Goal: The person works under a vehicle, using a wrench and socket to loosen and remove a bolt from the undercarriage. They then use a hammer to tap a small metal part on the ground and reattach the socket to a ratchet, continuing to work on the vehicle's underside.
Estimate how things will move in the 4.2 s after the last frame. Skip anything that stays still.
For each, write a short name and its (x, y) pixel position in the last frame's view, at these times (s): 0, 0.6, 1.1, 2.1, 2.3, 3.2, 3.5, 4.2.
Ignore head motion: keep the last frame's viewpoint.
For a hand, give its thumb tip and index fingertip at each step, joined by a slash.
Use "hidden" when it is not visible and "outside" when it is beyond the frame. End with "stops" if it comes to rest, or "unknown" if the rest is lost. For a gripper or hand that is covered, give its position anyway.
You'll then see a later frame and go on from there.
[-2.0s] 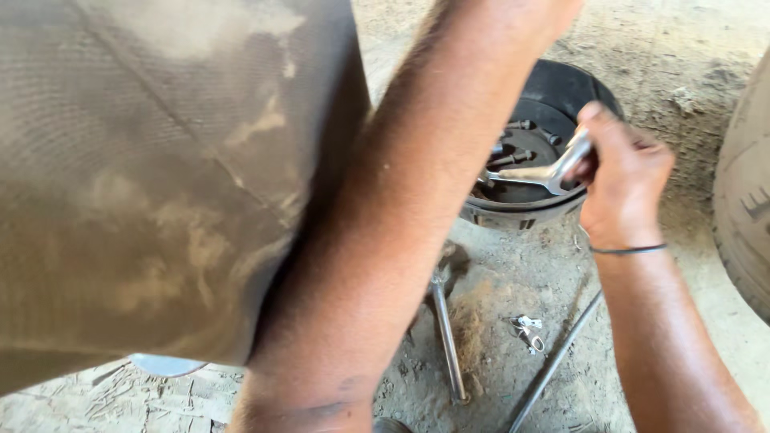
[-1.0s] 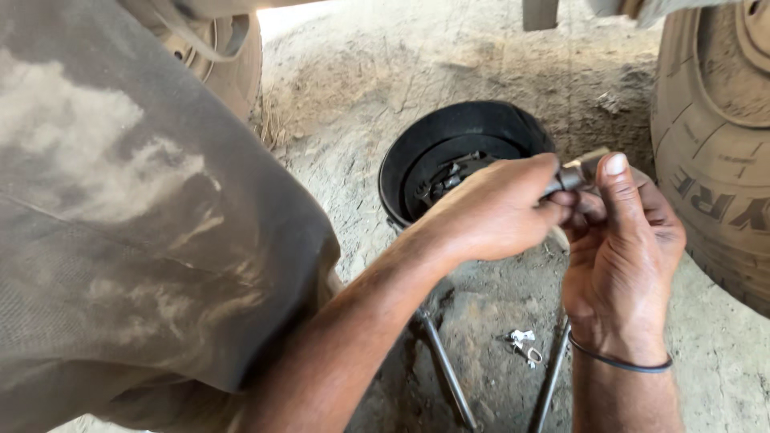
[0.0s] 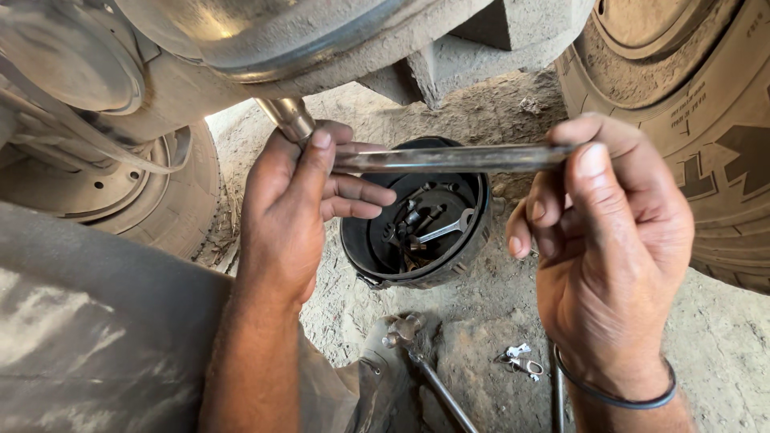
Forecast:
L-shaped steel socket wrench: (433, 159) (434, 179) (404, 209) (385, 197) (426, 202) (431, 212) (418, 214) (342, 191)
left hand: (317, 136)/(345, 135) (336, 111)/(358, 124) (335, 97)/(351, 114) (341, 89)/(356, 107) (339, 88)/(357, 107) (348, 94)/(369, 106) (350, 87)/(369, 107) (368, 96)/(375, 107)
right hand: (599, 153)/(560, 142) (581, 241)/(565, 217) (469, 324)/(483, 291) (479, 294)/(409, 277) (591, 237)/(472, 247) (473, 284)/(452, 319) (452, 246)/(449, 301) (281, 316)/(335, 360)

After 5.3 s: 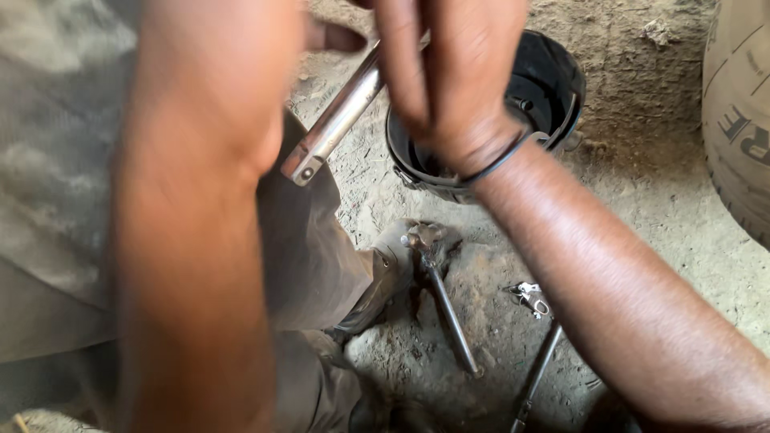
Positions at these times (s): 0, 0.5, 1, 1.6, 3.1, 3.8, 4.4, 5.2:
L-shaped steel socket wrench: (359, 94) (372, 26) outside outside outside (439, 36) (524, 70) (569, 52)
left hand: outside/(312, 19) (447, 32)/(397, 51) outside outside (337, 16)/outside (426, 113)/(396, 129) outside outside

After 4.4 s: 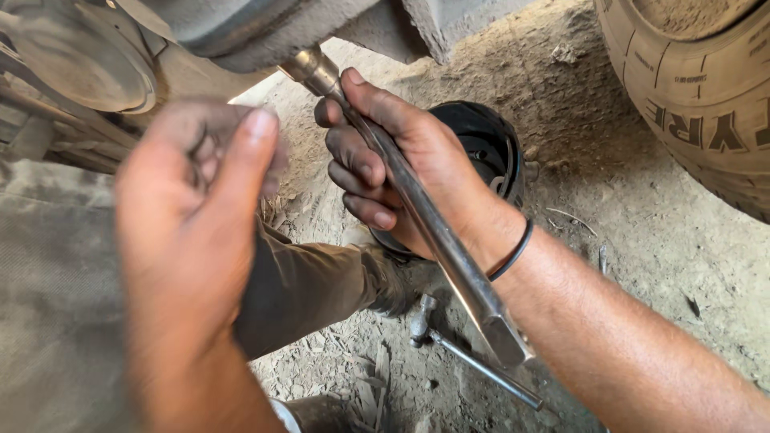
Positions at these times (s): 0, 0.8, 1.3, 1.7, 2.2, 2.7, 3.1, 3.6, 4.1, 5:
L-shaped steel socket wrench: (409, 192) (421, 183) (311, 207) (442, 139) (457, 73) (466, 73) (363, 200) (435, 181) (467, 84) (328, 228)
left hand: (270, 129)/(274, 134) (308, 66)/(320, 62) (315, 118)/(337, 96) (313, 97)/(320, 89) (315, 78)/(309, 66) (301, 65)/(292, 45) (300, 69)/(324, 69) (327, 96)/(343, 89) (308, 83)/(315, 86) (321, 104)/(337, 100)
right hand: (363, 78)/(334, 125) (443, 151)/(427, 216) (303, 236)/(286, 268) (500, 115)/(469, 187) (721, 20)/(596, 33) (651, 68)/(599, 37) (350, 309)/(349, 286) (544, 250)/(533, 234) (657, 18)/(577, 55) (315, 386)/(300, 358)

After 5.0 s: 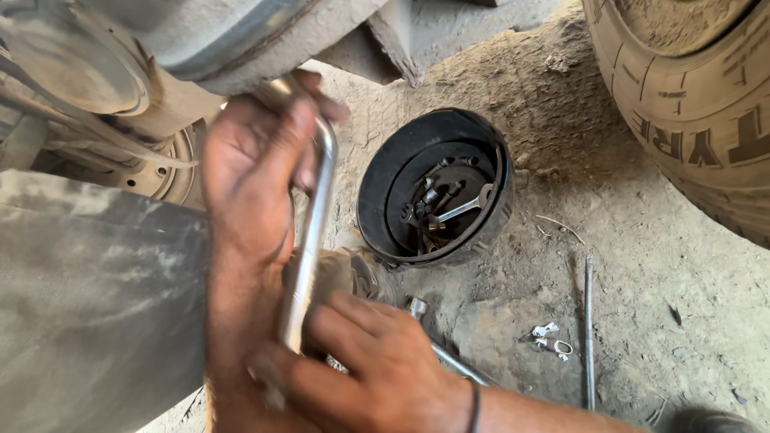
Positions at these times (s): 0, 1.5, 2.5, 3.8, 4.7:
L-shaped steel socket wrench: (312, 235) (335, 247) (374, 95) (344, 254) (374, 91)
left hand: (306, 112)/(322, 108) (317, 119)/(333, 110) (300, 79)/(293, 79) (344, 130)/(366, 119) (299, 79)/(302, 91)
right hand: (297, 390)/(281, 362) (299, 412)/(302, 367) (555, 1)/(517, 32) (283, 405)/(272, 383) outside

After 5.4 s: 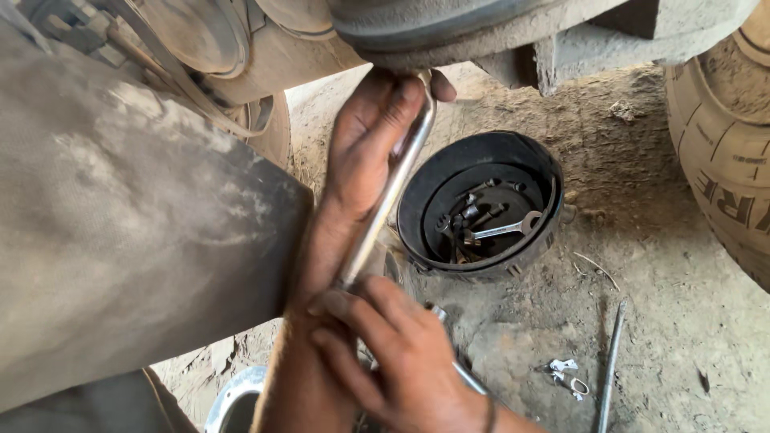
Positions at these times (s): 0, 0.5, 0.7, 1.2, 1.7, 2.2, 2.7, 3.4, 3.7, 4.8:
L-shaped steel socket wrench: (391, 192) (511, 173) (536, 121) (490, 100) (533, 139) (411, 212) (465, 205) (485, 98) (491, 97) (503, 104)
left hand: (422, 94)/(440, 96) (421, 94)/(436, 92) (438, 88)/(436, 94) (437, 85)/(425, 91) (434, 77)/(430, 75) (427, 104)/(447, 103) (428, 131)/(443, 132) (438, 105)/(437, 102) (436, 98)/(435, 96) (440, 97)/(443, 106)
right hand: (334, 359)/(335, 322) (650, 265)/(619, 217) (734, 129)/(649, 134) (639, 45)/(617, 64) (630, 149)/(615, 188) (376, 319)/(363, 282) (512, 288)/(502, 257) (642, 27)/(611, 47) (664, 31)/(633, 73) (691, 54)/(660, 84)

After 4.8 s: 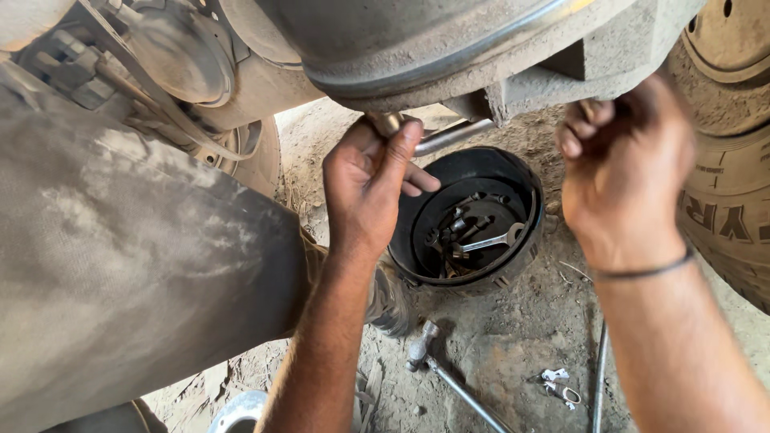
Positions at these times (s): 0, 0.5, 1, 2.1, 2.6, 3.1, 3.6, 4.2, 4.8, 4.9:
L-shaped steel socket wrench: (472, 127) (373, 239) (410, 249) (482, 112) (427, 225) (491, 180) (501, 99) (469, 172) (375, 211) (382, 219)
left hand: (411, 125)/(416, 132) (396, 123)/(425, 120) (441, 159)/(459, 164) (426, 119)/(429, 115) (422, 106)/(438, 94) (412, 122)/(430, 125) (410, 84)/(421, 81) (406, 107)/(421, 105) (402, 97)/(417, 93) (405, 115)/(420, 114)
right hand: (639, 77)/(615, 105) (341, 385)/(343, 356) (386, 330)/(385, 300) (633, 74)/(581, 106) (420, 295)/(414, 274) (588, 214)/(545, 206) (612, 76)/(566, 137) (543, 233)/(519, 226) (365, 297)/(369, 269) (353, 324)/(360, 298)

